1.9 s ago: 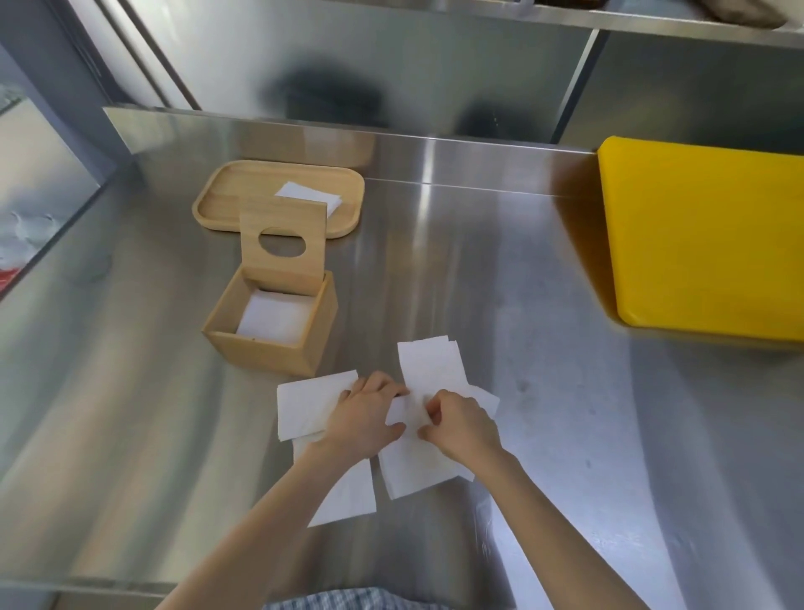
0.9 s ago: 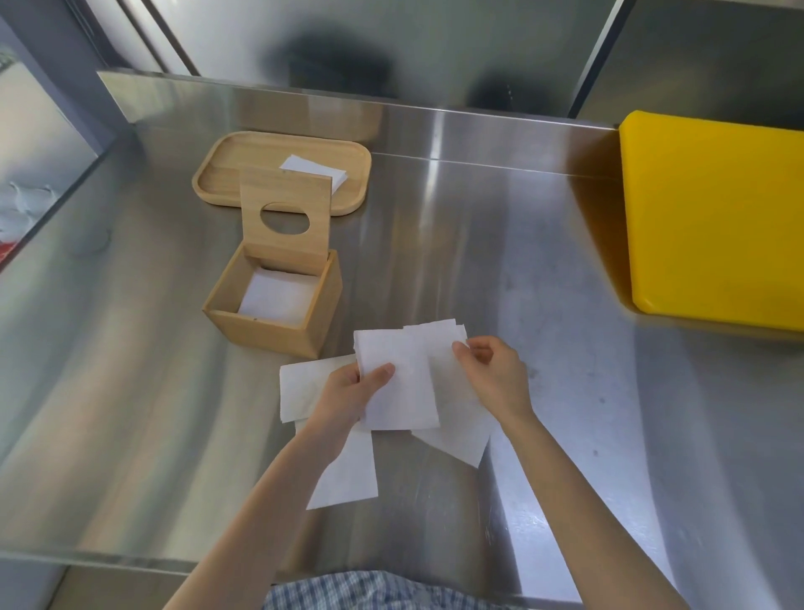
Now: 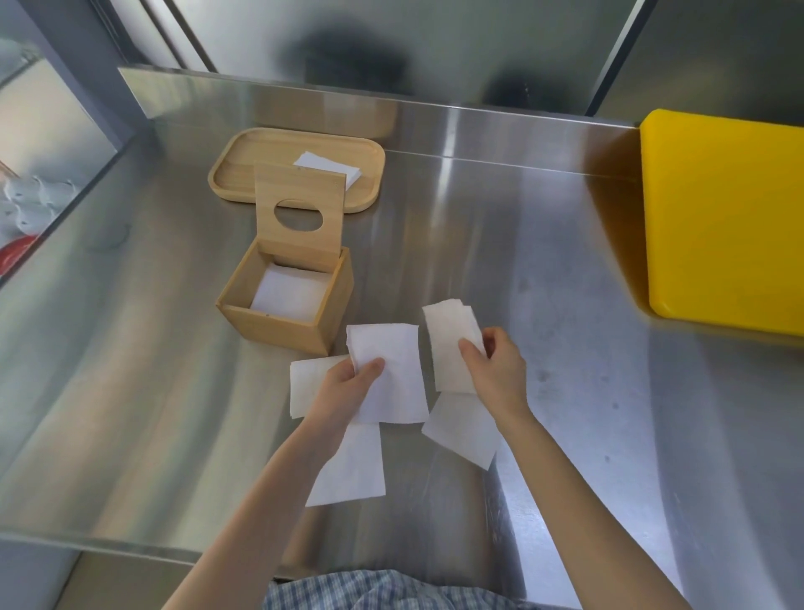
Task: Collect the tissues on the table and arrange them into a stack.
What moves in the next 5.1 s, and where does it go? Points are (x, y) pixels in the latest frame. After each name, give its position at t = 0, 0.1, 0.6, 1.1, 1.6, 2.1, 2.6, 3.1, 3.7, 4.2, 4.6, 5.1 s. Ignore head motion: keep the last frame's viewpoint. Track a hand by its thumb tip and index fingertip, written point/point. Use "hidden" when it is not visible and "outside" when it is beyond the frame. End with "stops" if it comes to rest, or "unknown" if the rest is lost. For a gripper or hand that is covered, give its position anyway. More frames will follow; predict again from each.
stack of white tissues: (388, 374) (391, 373) (409, 380) (414, 380) (396, 379) (396, 383) (372, 372) (332, 399) (302, 394) (266, 392) (259, 400) (256, 400)
folded white tissues: (454, 346) (462, 348) (419, 384) hidden hidden hidden hidden hidden hidden hidden hidden hidden
white tissue: (462, 428) (462, 428) (462, 428) (462, 428) (472, 419) (467, 425) (456, 414) (261, 426) hidden hidden hidden hidden
white tissue: (349, 463) (349, 463) (349, 463) (349, 463) (349, 463) (349, 463) (349, 463) (349, 463) (349, 463) (349, 458) (342, 457) (361, 438)
left hand: (380, 353)/(386, 358) (380, 355)/(388, 359) (384, 358)/(402, 361) (398, 367)/(418, 371) (382, 367)/(393, 368) (381, 369)/(391, 373) (355, 356)/(370, 359) (314, 366)/(344, 379) (283, 372)/(301, 383) (251, 373)/(265, 384) (244, 381)/(253, 390) (242, 381)/(251, 388)
right hand: (462, 338)/(468, 339) (473, 337)/(478, 334) (429, 366)/(425, 359) (426, 368)/(425, 371) (479, 386)/(495, 363) (480, 394)/(481, 386) (477, 347)/(468, 359) (357, 350)/(348, 355) (321, 339)/(320, 337) (345, 433)/(384, 404) (351, 429)/(357, 430) (364, 409)/(367, 392)

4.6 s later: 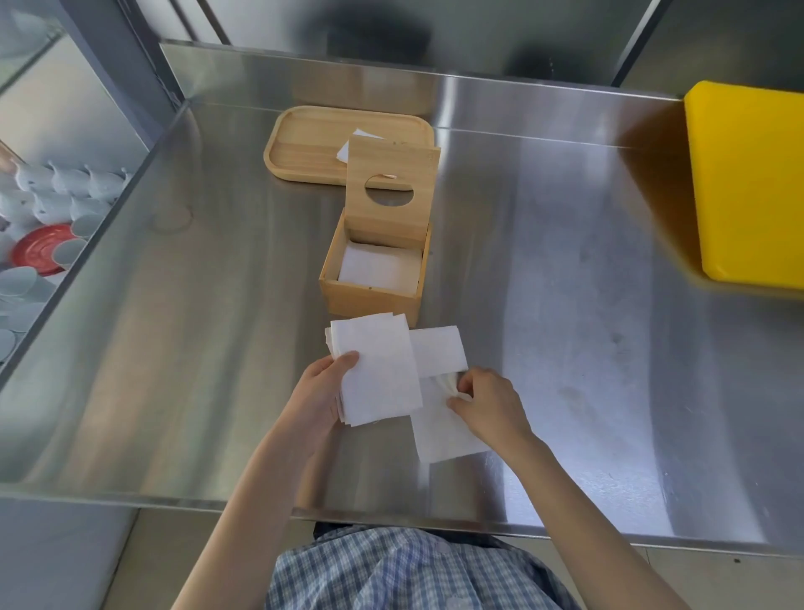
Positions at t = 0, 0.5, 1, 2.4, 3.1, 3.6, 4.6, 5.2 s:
stack of white tissues: (377, 369) (373, 368) (394, 363) (371, 376) (356, 376) (354, 380) (370, 377) (342, 361)
white tissue: (446, 420) (473, 399) (393, 356) hidden hidden hidden hidden hidden
left hand: (359, 352)/(372, 359) (356, 352)/(369, 358) (373, 350)/(398, 353) (358, 362)/(374, 366) (346, 360)/(358, 363) (339, 363)/(352, 367) (364, 364)/(378, 360) (338, 356)/(348, 344)
right hand: (452, 394)/(462, 394) (476, 372)/(473, 357) (409, 344)/(416, 328) (432, 335)/(428, 324) (433, 356)/(439, 338) (430, 345)/(436, 336) (375, 375)/(379, 367) (383, 364)/(398, 356)

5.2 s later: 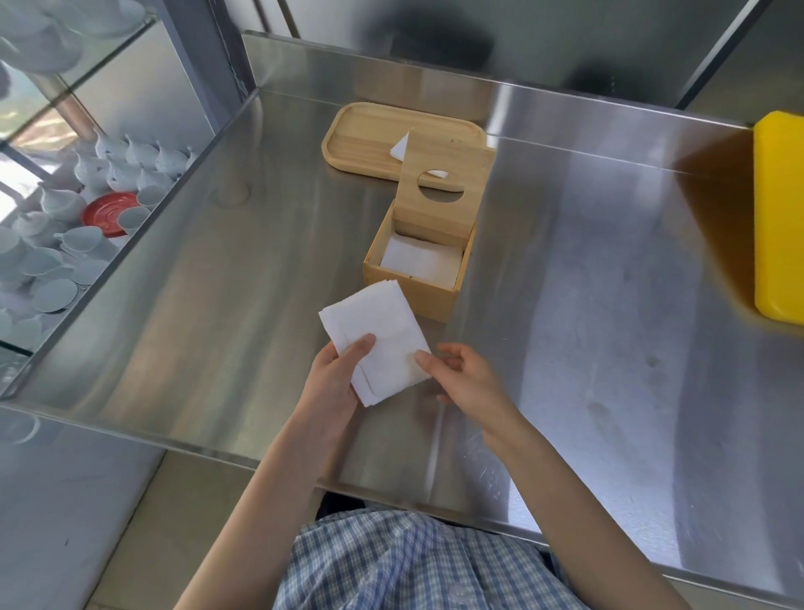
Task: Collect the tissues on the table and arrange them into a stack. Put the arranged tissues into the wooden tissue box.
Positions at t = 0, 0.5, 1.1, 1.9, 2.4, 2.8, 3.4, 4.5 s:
stack of white tissues: (377, 342) (391, 345) (414, 311) (425, 248) (424, 259) (430, 263) (429, 265) (423, 270)
left hand: (374, 336)/(385, 326) (379, 336)/(386, 326) (377, 284)/(377, 285) (395, 221)/(391, 219) (395, 236)/(391, 237) (392, 249)/(398, 235) (401, 249)/(398, 228) (413, 227)/(417, 215)
right hand: (416, 350)/(429, 347) (413, 365)/(414, 352) (455, 302)/(454, 307) (462, 242)/(456, 243) (464, 251)/(453, 253) (470, 255)/(456, 252) (468, 260)/(454, 256) (457, 240)/(443, 220)

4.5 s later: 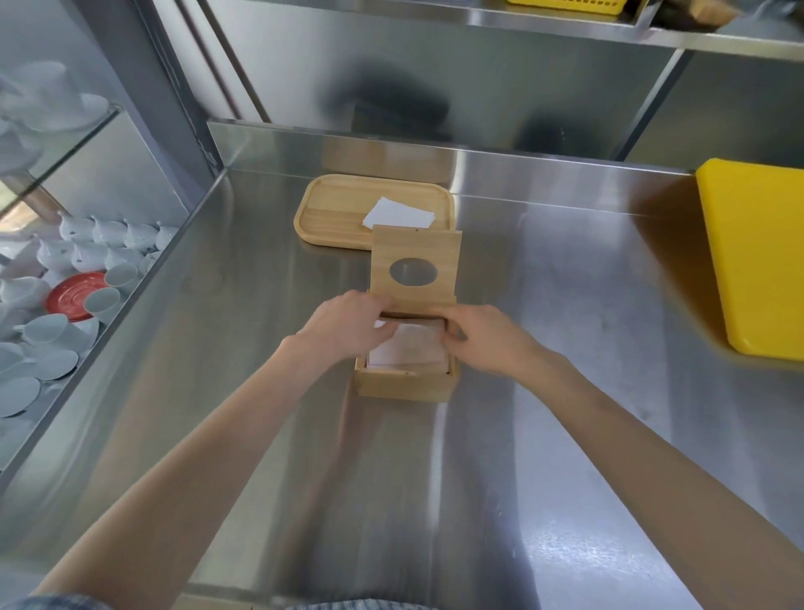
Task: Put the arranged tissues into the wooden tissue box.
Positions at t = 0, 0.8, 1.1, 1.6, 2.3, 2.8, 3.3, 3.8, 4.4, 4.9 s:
small stack of white tissues: (398, 216) (398, 216) (398, 216) (398, 216) (398, 227) (400, 220) (412, 146) (423, 178) (418, 320) (411, 342)
left hand: (393, 313)/(396, 297) (388, 202)/(386, 180) (380, 186)/(376, 176) (375, 202)/(364, 201) (382, 220)/(368, 212) (385, 213)/(371, 213) (395, 124)/(374, 133) (393, 150)/(387, 148) (384, 303)/(379, 306) (380, 318)/(373, 322)
right hand: (438, 324)/(421, 301) (458, 220)/(455, 198) (451, 196)/(445, 192) (426, 209)/(429, 203) (410, 224)/(428, 216) (414, 207)/(421, 197) (424, 137)/(429, 121) (446, 164)/(446, 159) (447, 312)/(451, 313) (440, 327)/(445, 327)

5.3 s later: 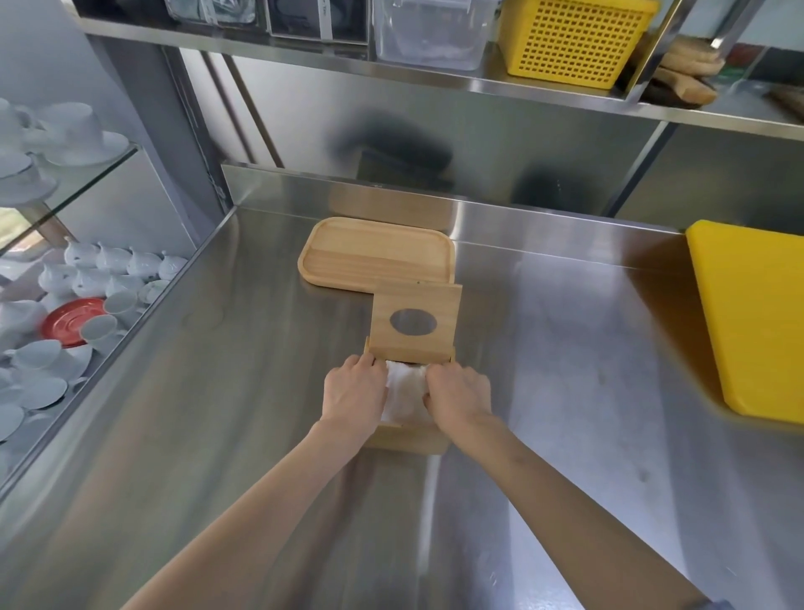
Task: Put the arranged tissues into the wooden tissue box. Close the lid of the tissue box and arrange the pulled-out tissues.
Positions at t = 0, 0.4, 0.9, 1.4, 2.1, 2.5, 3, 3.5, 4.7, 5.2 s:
wooden tissue box lid: (413, 322) (413, 322) (413, 322) (413, 322) (413, 321) (413, 322) (411, 335) (407, 372) (405, 381) (405, 383)
left hand: (382, 373)/(381, 361) (388, 370)/(379, 348) (389, 397)/(383, 384) (396, 368)/(395, 355) (392, 295)/(386, 256) (392, 296)/(387, 272) (384, 312)/(384, 304) (370, 403)/(379, 392) (371, 418)/(372, 395) (379, 418)/(373, 386)
right hand: (442, 388)/(434, 379) (437, 370)/(442, 356) (442, 407)/(431, 398) (438, 374)/(421, 366) (448, 302)/(451, 269) (451, 299)/(448, 282) (452, 327)/(450, 320) (446, 412)/(434, 393) (430, 395)/(425, 387) (390, 380)/(389, 387)

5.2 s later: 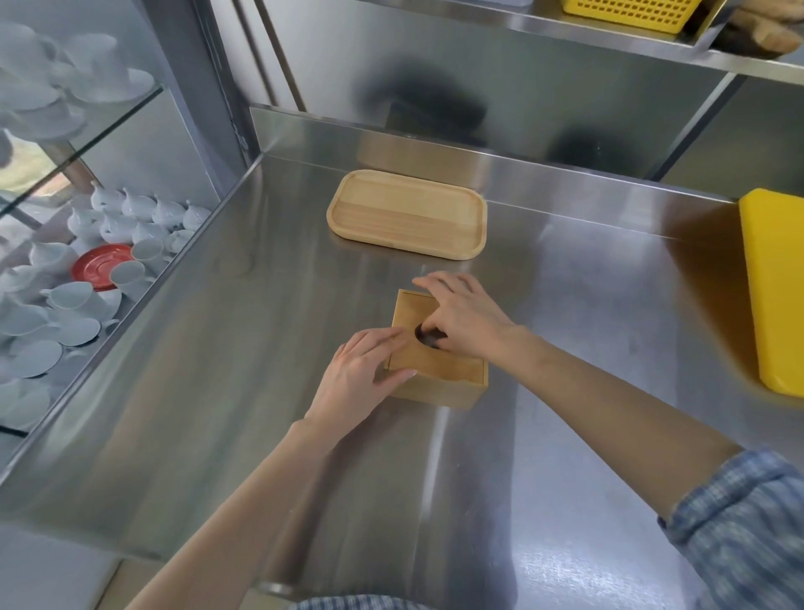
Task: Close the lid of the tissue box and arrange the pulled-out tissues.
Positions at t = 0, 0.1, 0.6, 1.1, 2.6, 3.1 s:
right hand: (424, 333)/(421, 341) (424, 334)/(426, 345) (420, 330)/(438, 344) (432, 320)/(429, 316) (450, 323)/(449, 317) (478, 329)/(482, 298)

